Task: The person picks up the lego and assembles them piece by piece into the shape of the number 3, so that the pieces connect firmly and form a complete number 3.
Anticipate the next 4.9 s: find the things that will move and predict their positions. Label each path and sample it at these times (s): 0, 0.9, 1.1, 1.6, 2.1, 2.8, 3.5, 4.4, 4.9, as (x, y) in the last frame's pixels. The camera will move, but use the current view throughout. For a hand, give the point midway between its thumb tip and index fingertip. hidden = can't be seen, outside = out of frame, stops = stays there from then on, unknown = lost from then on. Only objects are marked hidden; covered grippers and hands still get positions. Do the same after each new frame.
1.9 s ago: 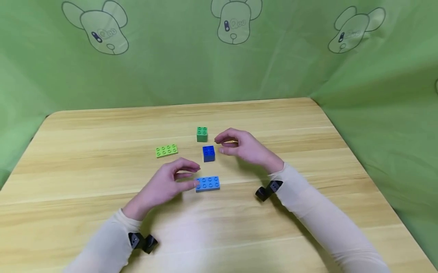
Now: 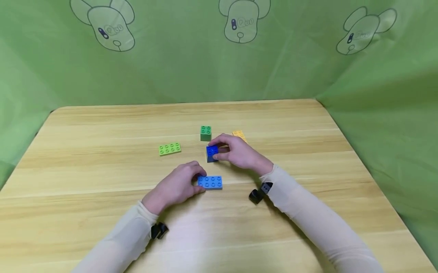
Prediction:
dark blue square brick: (213, 154) (217, 157) (217, 160) (219, 166) (219, 172) (218, 176) stops
right hand: (222, 150) (227, 154) (226, 157) (227, 163) (227, 171) (225, 174) (225, 176) stops

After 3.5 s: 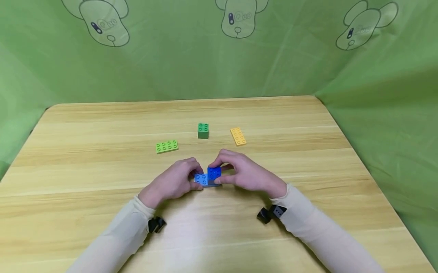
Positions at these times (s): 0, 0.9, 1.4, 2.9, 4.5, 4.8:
left hand: (214, 180) (215, 181) (215, 181) (178, 144) (177, 151) (180, 149)

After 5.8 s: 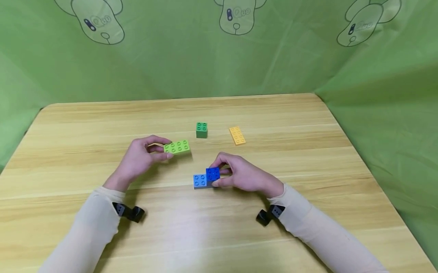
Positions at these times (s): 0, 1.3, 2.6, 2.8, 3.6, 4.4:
lime green flat brick: (177, 148) (193, 159) (205, 172) stops
left hand: (183, 150) (198, 161) (210, 174) stops

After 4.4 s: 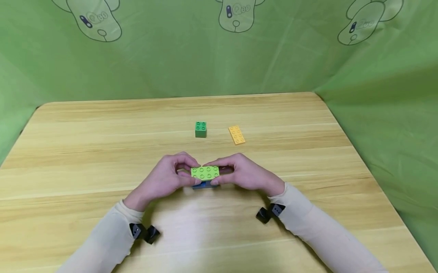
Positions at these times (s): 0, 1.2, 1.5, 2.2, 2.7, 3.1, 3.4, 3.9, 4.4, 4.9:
left hand: (211, 175) (211, 175) (203, 158) (202, 132) (204, 125) (209, 125) (211, 126) (215, 127) (210, 129) (207, 129)

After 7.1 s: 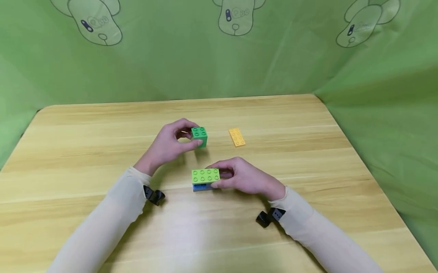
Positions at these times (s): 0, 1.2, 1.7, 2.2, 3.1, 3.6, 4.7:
green square brick: (199, 136) (209, 152) (211, 160) (212, 167) (213, 170) stops
left hand: (212, 137) (221, 153) (223, 162) (224, 170) (225, 172) stops

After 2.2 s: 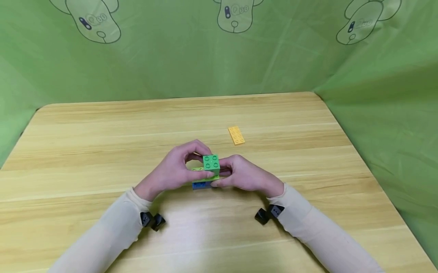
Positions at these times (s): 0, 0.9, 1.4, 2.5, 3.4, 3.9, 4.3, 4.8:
left hand: (223, 168) (225, 171) (224, 171) (223, 172) (224, 173) (223, 174) (223, 166) (222, 138)

